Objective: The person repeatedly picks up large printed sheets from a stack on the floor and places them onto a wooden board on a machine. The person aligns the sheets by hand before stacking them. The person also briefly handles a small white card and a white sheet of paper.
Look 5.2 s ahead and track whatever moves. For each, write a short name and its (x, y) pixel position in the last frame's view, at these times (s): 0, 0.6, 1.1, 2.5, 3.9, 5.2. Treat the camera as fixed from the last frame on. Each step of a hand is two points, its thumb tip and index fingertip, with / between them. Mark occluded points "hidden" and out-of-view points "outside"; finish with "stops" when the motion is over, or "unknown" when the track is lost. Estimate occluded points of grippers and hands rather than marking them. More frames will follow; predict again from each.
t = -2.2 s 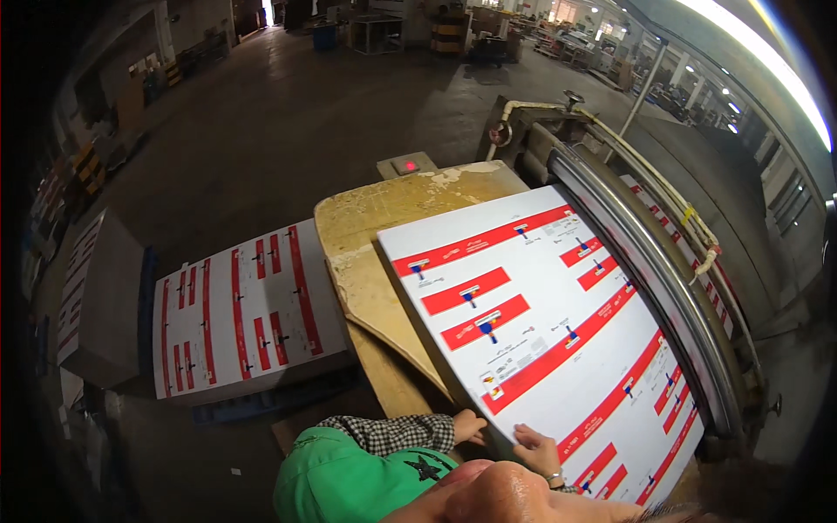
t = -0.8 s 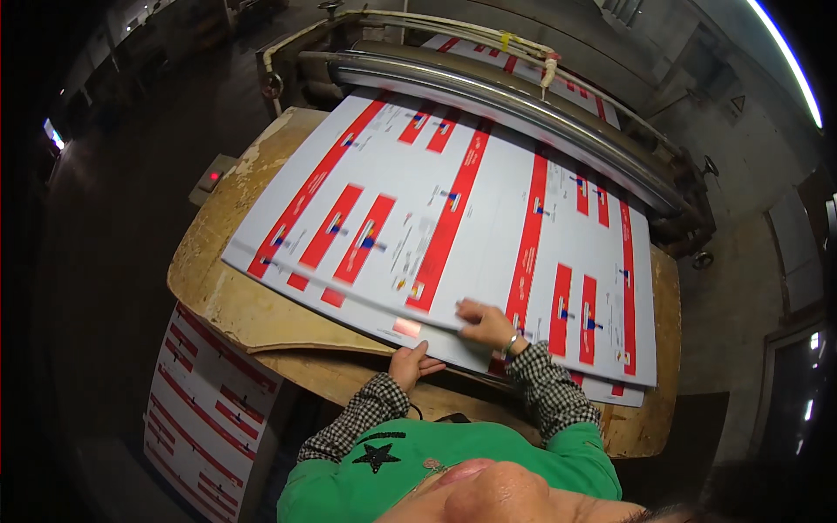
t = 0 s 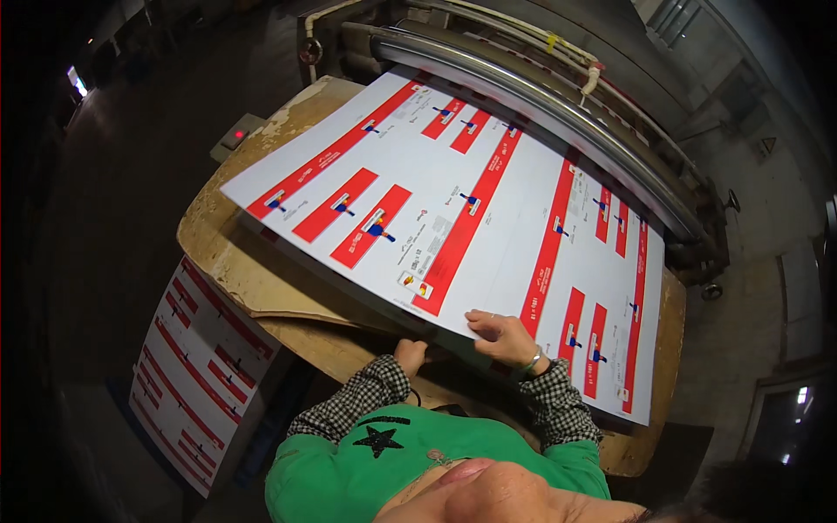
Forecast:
red and white printed sheet: (497, 229) (528, 184) hidden hidden hidden hidden
red and white printed sheet: hidden (481, 267) (496, 224) hidden hidden hidden
red and white printed sheet: hidden hidden hidden hidden (451, 320) (507, 247)
left hand: (427, 341)/(435, 345) (436, 334)/(445, 333) (425, 348)/(430, 348) (435, 337)/(445, 332) (429, 331)/(436, 335) (414, 325)/(424, 323)
right hand: (479, 341)/(473, 323) (454, 337)/(461, 290) (474, 342)/(467, 321) (472, 341)/(468, 325) (481, 295)/(493, 278) (454, 341)/(459, 331)

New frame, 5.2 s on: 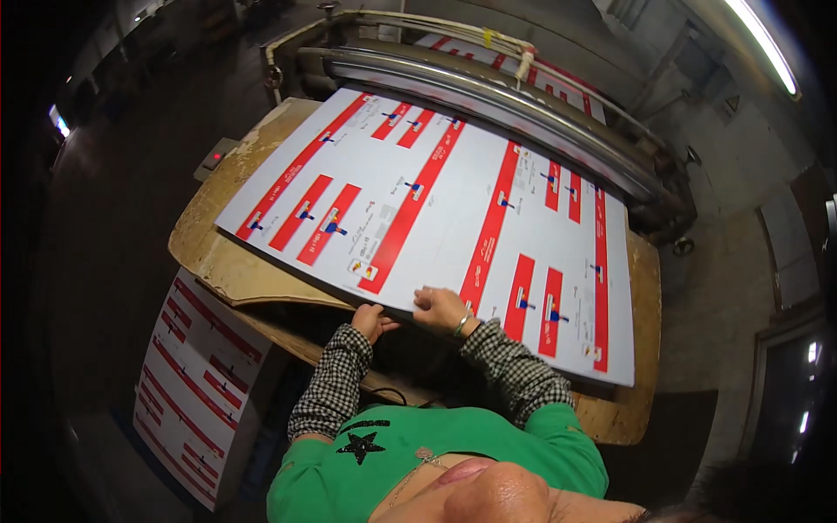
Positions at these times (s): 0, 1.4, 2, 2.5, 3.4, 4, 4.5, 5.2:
red and white printed sheet: hidden (435, 192) (474, 130) hidden hidden hidden hidden hidden
red and white printed sheet: hidden (407, 309) (443, 210) (442, 210) hidden hidden hidden hidden
red and white printed sheet: hidden hidden hidden hidden (449, 197) (470, 164) hidden hidden
red and white printed sheet: hidden hidden hidden hidden (407, 302) (407, 302) (446, 192) (476, 161)
left hand: (382, 305)/(393, 303) (392, 308)/(401, 314) (395, 306)/(405, 305) (392, 308)/(405, 303) (394, 317)/(398, 315) stops
right hand: (419, 312)/(423, 302) (434, 299)/(438, 284) (418, 308)/(417, 294) (418, 311)/(416, 297) (426, 291)/(421, 278) (409, 298)/(416, 258) (424, 290)/(418, 280) (412, 285)/(417, 260)

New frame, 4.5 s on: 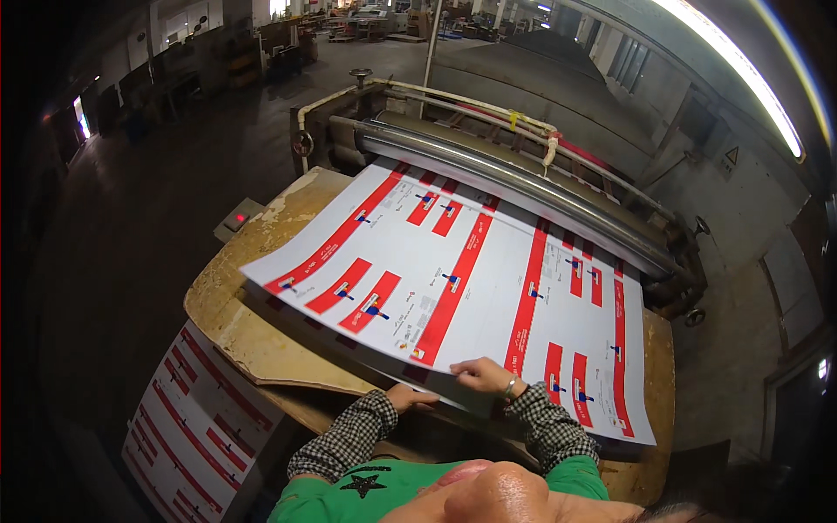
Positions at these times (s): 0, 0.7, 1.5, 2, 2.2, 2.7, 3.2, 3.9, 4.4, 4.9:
red and white printed sheet: (484, 288) (510, 254) hidden hidden hidden hidden hidden hidden hidden hidden
red and white printed sheet: hidden (460, 340) (518, 291) (563, 241) (563, 241) hidden hidden hidden hidden hidden
red and white printed sheet: hidden hidden hidden (472, 333) (485, 309) (483, 295) (487, 291) (509, 227) hidden hidden
red and white printed sheet: hidden hidden hidden hidden hidden hidden hidden (481, 300) (481, 295) (508, 247)
right hand: (461, 380)/(454, 370) (446, 373)/(450, 348) (448, 395)/(443, 381) (432, 407)/(432, 361) (437, 413)/(433, 363) (443, 400)/(441, 379) (447, 391)/(443, 381) (445, 391)/(441, 375) (446, 386)/(442, 372) (439, 404)/(433, 374)

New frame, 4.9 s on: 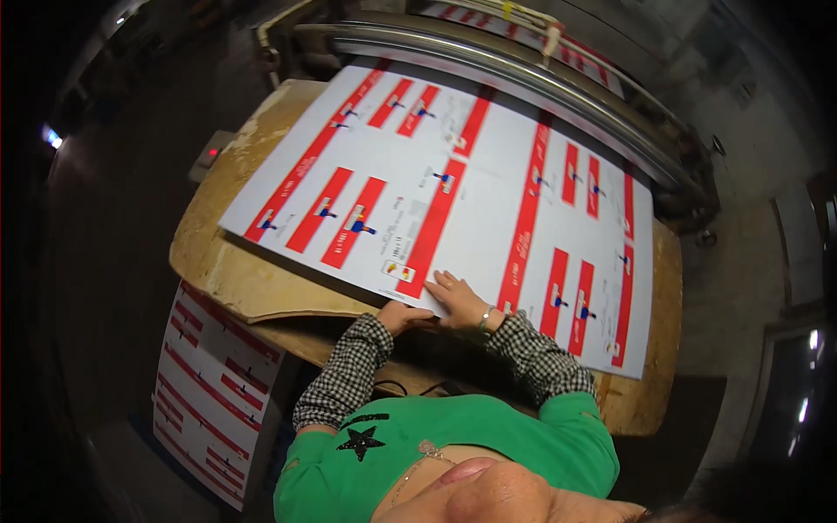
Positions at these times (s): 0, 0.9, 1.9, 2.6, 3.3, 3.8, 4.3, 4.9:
left hand: (428, 313)/(432, 301) (419, 312)/(424, 296) (414, 309)/(416, 302) (272, 344)/(278, 346) (274, 375)/(278, 382) (191, 354)/(187, 367) (186, 352)/(183, 364) (184, 352)/(180, 364)
right hand: (438, 317)/(428, 284) (433, 314)/(426, 301) (476, 232)/(478, 222) (299, 262)/(301, 261) (310, 247)/(318, 249) (251, 256)/(257, 255) (166, 286)/(162, 278) (154, 285)/(155, 273)

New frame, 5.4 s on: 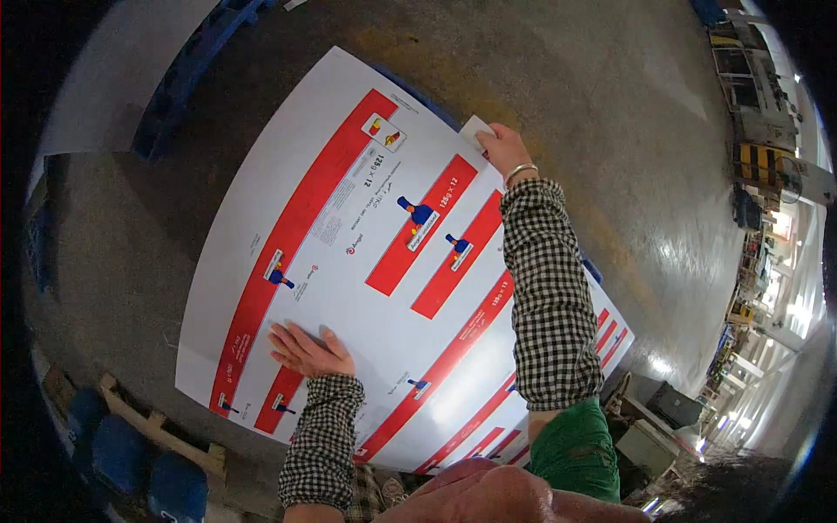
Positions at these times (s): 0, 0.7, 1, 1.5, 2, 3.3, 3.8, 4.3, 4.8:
thick bundle of printed sheets: (438, 320) (437, 319) (442, 311) (437, 310) (404, 381) (511, 405) (515, 432) (535, 428) (535, 448)
small white card: (475, 129) (476, 130) (501, 139) (534, 368) (557, 399) outside outside (618, 509) (610, 495)
left hand: (326, 329)/(287, 321) (328, 330)/(286, 320) (325, 328)/(286, 318) (317, 322)/(288, 310) (298, 502)/(292, 489) (414, 516)/(393, 505) (453, 522)/(433, 514) (485, 516)/(465, 511) outside
right hand: (478, 132)/(482, 131) (479, 132)/(482, 138) (508, 145)/(501, 153) (560, 369)/(551, 364) (581, 406)/(571, 405) outside outside outside outside

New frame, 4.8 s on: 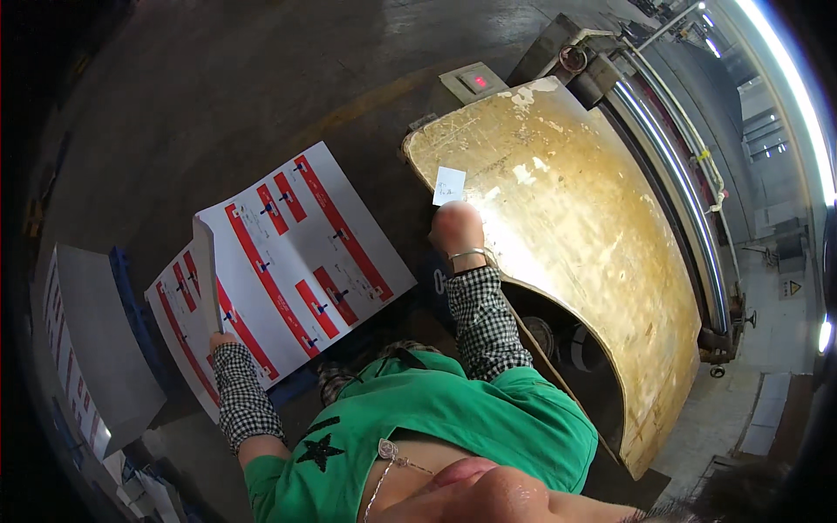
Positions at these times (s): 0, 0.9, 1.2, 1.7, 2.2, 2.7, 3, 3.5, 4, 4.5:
thick bundle of printed sheets: (294, 268) (284, 265) (256, 280) (228, 309) (255, 299) (270, 294) (289, 280) (304, 285) (293, 280) (380, 363)
second bundle of printed sheets: (177, 307) (177, 307) (177, 307) (177, 307) (177, 307) (177, 307) (177, 307) (224, 343) (190, 350) (237, 301)
small white card: (449, 186) (433, 350) (398, 330) (398, 330) hidden hidden hidden hidden hidden hidden
left hand: (223, 333)/(222, 338) (217, 331)/(216, 336) (191, 318)/(189, 325) (247, 315)/(249, 318) (244, 386)/(246, 391) (271, 358)/(260, 364) (268, 367)/(275, 372) (263, 411)/(271, 413) (233, 394)/(230, 396) (291, 384)/(287, 375)
right hand: (453, 205)/(453, 206) (435, 343)/(436, 348) (385, 352)/(396, 351) (255, 381)/(260, 375) (300, 306)/(303, 307) (330, 270)/(333, 272) (318, 265)/(324, 266) (333, 272)/(339, 275) (325, 277)/(331, 277) (351, 264)/(347, 268)

